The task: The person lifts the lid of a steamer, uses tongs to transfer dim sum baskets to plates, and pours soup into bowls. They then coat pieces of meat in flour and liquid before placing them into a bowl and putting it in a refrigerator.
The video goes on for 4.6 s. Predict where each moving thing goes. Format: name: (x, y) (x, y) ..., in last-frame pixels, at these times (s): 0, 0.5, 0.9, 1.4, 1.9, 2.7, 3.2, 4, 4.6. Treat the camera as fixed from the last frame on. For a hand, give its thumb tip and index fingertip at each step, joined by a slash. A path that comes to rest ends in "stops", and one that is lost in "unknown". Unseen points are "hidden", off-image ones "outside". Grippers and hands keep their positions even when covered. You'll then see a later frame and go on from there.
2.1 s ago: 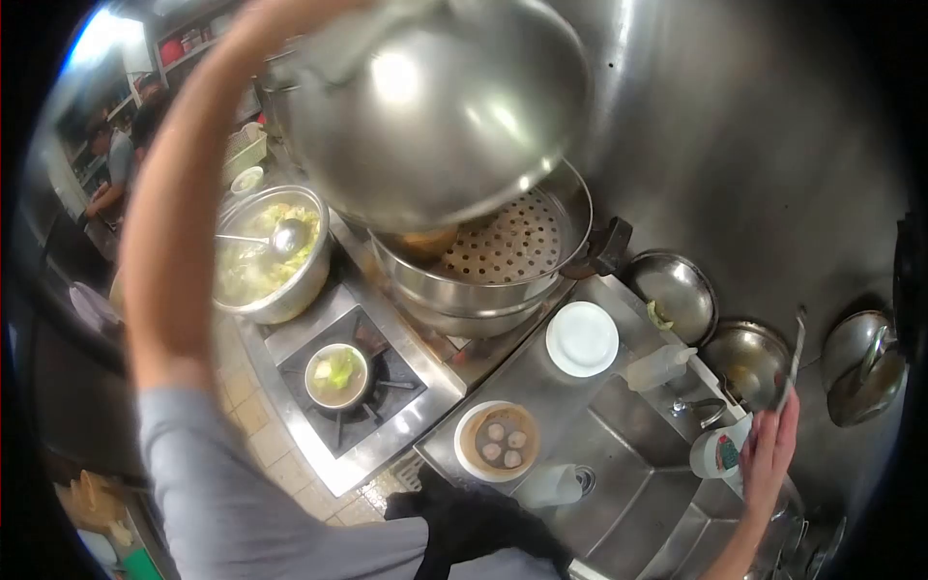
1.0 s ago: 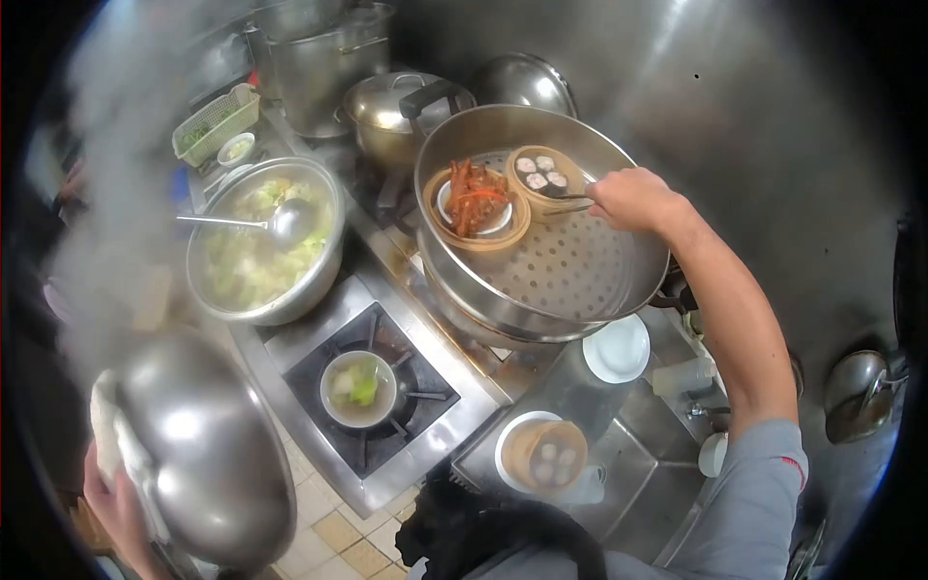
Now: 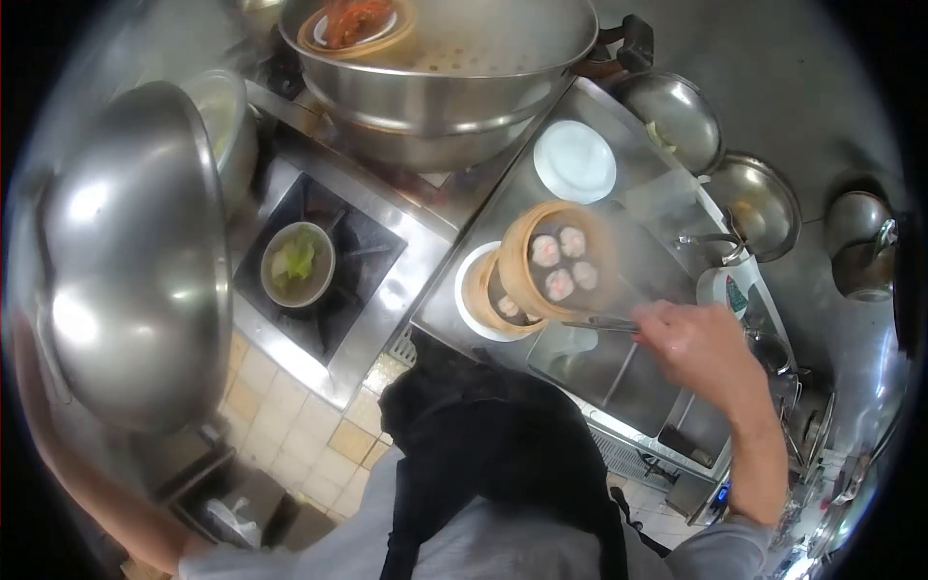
domed steel steamer lid: (133, 258) (149, 285) (147, 290) (148, 275) (142, 282) (156, 300) (154, 237) (189, 29) outside
white cloth: (32, 275) (54, 300) (41, 292) (46, 285) (41, 307) (60, 304) (42, 226) hidden hidden
metal tongs: (602, 325) (558, 332) (567, 334) (561, 336) (513, 31) (417, 35) outside (704, 229) (606, 174)
bamboo basket of pink dumplings: (560, 261) (524, 282) (529, 283) stops
bamboo basket of chicken feet: (357, 26) (357, 26) (357, 26) (357, 26) (357, 26) (381, 27) outside (672, 184) (588, 154)
right hand: (650, 337)/(657, 325) (607, 341)/(608, 331) (606, 348)/(606, 336) (609, 351)/(611, 337) (597, 55)/(601, 29) (461, 22)/(474, 9) outside (734, 253)/(742, 247) (636, 187)/(640, 183)

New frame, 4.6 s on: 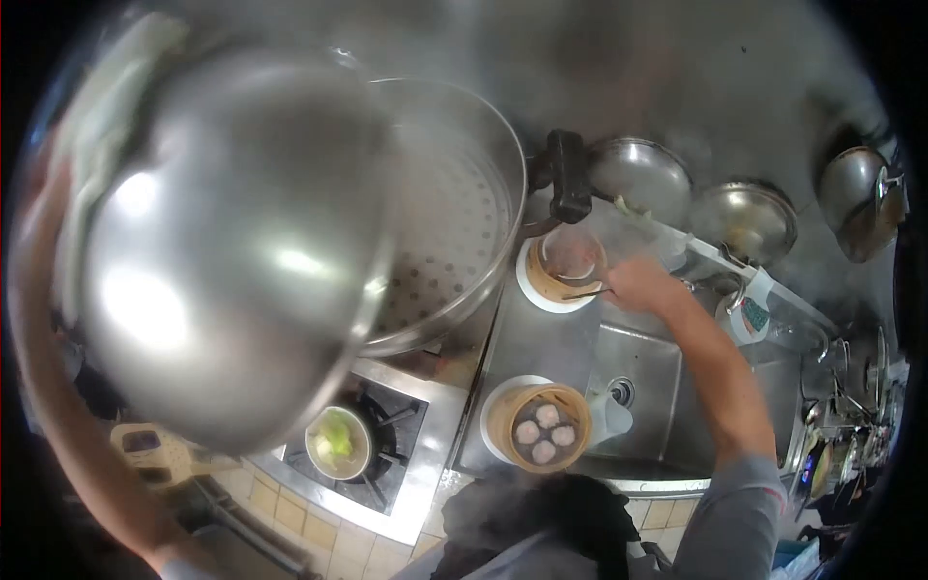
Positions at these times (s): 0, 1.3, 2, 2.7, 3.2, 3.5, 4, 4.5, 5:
domed steel steamer lid: (239, 246) (389, 191) (348, 201) stops
white cloth: (104, 130) hidden (337, 91) stops
metal tongs: (586, 291) (715, 456) (707, 449) hidden hidden hidden hidden hidden hidden
left hand: (76, 146)/(78, 155) (398, 37)/(334, 47) unknown
right hand: (618, 293)/(621, 286) (713, 465)/(725, 457) (744, 431)/(748, 419) (597, 483)/(594, 468) (584, 468)/(587, 469) (589, 464)/(591, 464) (593, 462)/(594, 460) (594, 462)/(595, 460) (587, 466)/(591, 463)

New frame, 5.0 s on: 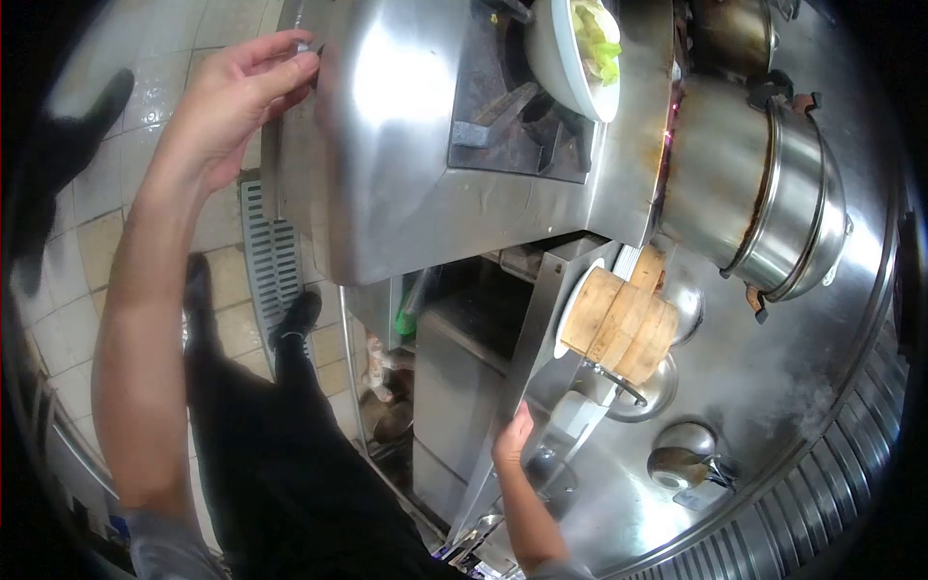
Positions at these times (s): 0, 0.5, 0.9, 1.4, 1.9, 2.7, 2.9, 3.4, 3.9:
left hand: (313, 50)/(315, 37) (311, 55)/(313, 37) (310, 54)/(313, 38) (199, 241)/(181, 216) (591, 386)/(573, 345) (611, 336)/(589, 299) (596, 334)/(572, 290) (591, 331)/(559, 271) (619, 324)/(565, 271)
right hand: (524, 400)/(505, 397) (523, 400)/(504, 400) (523, 401)/(504, 402) (524, 403)/(510, 404) (531, 426)/(523, 412) (628, 308)/(621, 303) (630, 309)/(624, 304) (639, 305)/(631, 301) (648, 296)/(641, 290)

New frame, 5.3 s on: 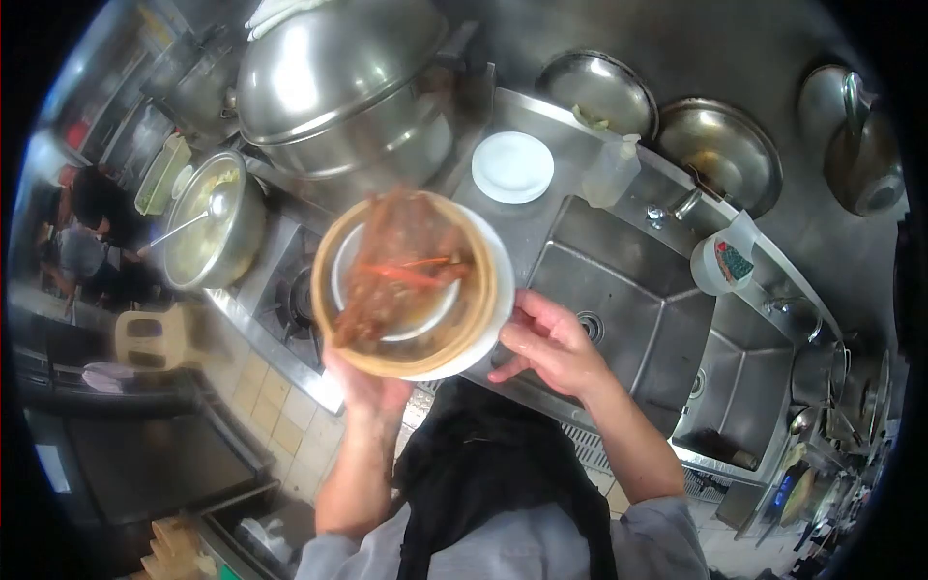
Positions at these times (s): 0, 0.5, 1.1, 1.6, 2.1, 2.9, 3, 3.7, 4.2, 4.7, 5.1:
bamboo basket of pink dumplings: (454, 277) (454, 277) (474, 281) (493, 292) (492, 294) (649, 506) (660, 541) outside outside outside hidden
bamboo basket of dumplings: hidden hidden hidden hidden hidden (617, 439) (637, 476) outside outside outside outside
bamboo basket of chicken feet: (403, 283) (276, 341) (290, 337) (299, 325) (313, 312) (515, 345) (576, 396) (722, 564) (763, 576) outside outside
white plate: (460, 297) (460, 297) (473, 304) (486, 311) (489, 316) (609, 447) (624, 484) outside outside outside outside
white plate: (428, 290) (301, 332) (314, 333) (322, 325) (331, 314) (516, 347) (570, 394) (708, 560) (751, 576) outside outside
left hand: (333, 309)/(367, 285) (239, 356)/(261, 325) (245, 346)/(270, 328) (253, 333)/(283, 309) (272, 309)/(301, 294) (495, 318)/(529, 318) (571, 376)/(601, 378) (748, 552)/(744, 551) (790, 562)/(776, 567) outside unknown
right hand: (507, 319)/(493, 294) (495, 312)/(501, 308) (506, 311)/(512, 303) (517, 315)/(521, 307) (520, 318)/(522, 307) (618, 490)/(633, 485) (627, 524)/(639, 521) outside outside outside outside

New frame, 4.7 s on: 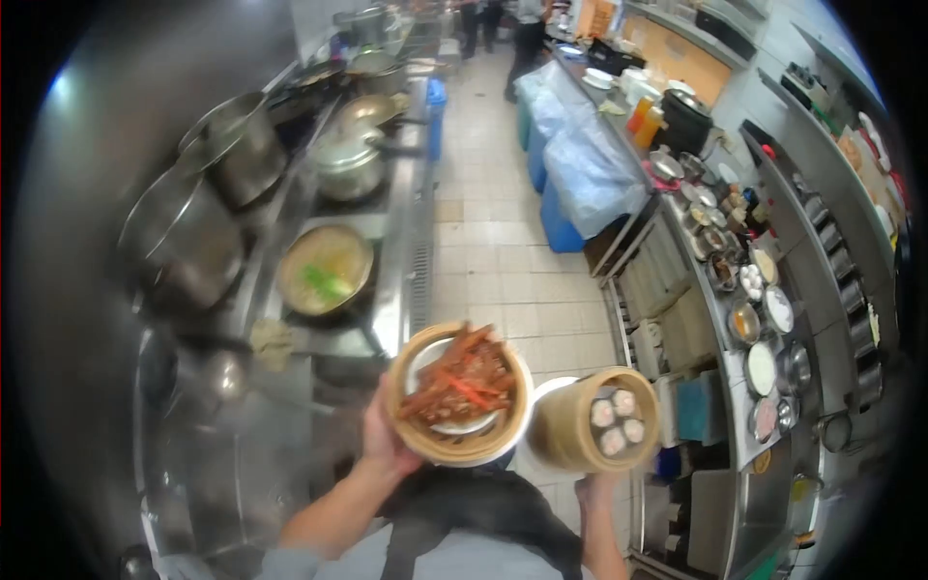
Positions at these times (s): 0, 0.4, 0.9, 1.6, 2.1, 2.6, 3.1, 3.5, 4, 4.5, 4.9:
bamboo basket of pink dumplings: (613, 420) (624, 293) (630, 182) (605, 120) (590, 84) (583, 79) (593, 74) (598, 76) (594, 67) (581, 63) (577, 50)
bamboo basket of dumplings: (560, 423) (574, 307) (594, 195) (578, 128) (569, 95) (564, 86) (574, 79) (582, 84) (581, 79) (569, 69) (572, 67)
bamboo basket of chicken feet: (457, 393) (503, 246) (526, 115) (533, 65) (519, 42) (534, 36) (548, 36) (557, 45) (563, 57) (573, 54) (573, 54)
white plate: (563, 425) (577, 310) (594, 202) (585, 135) (570, 99) (566, 91) (578, 84) (583, 88) (581, 84) (571, 74) (572, 60)
white plate: (467, 399) (510, 262) (529, 127) (535, 73) (521, 48) (535, 41) (549, 41) (557, 49) (563, 60) (571, 57) (571, 57)
left hand: (379, 374)/(425, 365) (442, 245)/(476, 238) (485, 110)/(505, 114) (510, 64)/(516, 69) (500, 40)/(509, 43) (521, 33)/(527, 35) (536, 33)/(542, 35) (546, 41)/(553, 43) (554, 52)/(560, 55) (558, 40)/(559, 47) (572, 37)/(576, 46)
right hand: (600, 436)/(608, 421) (620, 306)/(622, 298) (615, 189)/(619, 191) (601, 125)/(607, 128) (578, 86)/(582, 91) (573, 80)/(580, 86) (588, 75)/(595, 79) (591, 77)/(595, 83) (587, 71)/(591, 77) (583, 65)/(587, 70) (579, 64)/(582, 68)

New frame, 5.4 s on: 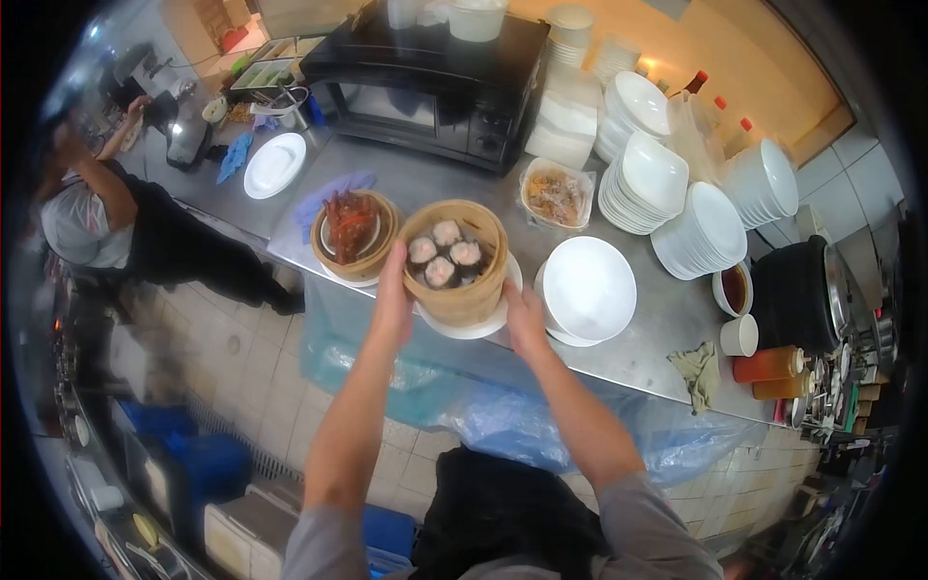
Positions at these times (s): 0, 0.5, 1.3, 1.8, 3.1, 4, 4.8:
bamboo basket of pink dumplings: (452, 252) (469, 244) (460, 223) (460, 223) hidden hidden hidden
bamboo basket of dumplings: (463, 302) (466, 291) (469, 265) (469, 265) hidden hidden hidden
left hand: (397, 238)/(420, 231) (413, 232)/(419, 229) (429, 351)/(416, 342) (587, 405)/(575, 410) (805, 501)/(804, 499) (852, 432)/(852, 430) (843, 419)/(842, 417)
right hand: (507, 279)/(500, 288) (490, 311)/(485, 300) (694, 517)/(685, 509) (708, 558)/(706, 547) (714, 575)/(715, 573) (806, 499)/(802, 498) (842, 427)/(839, 426)

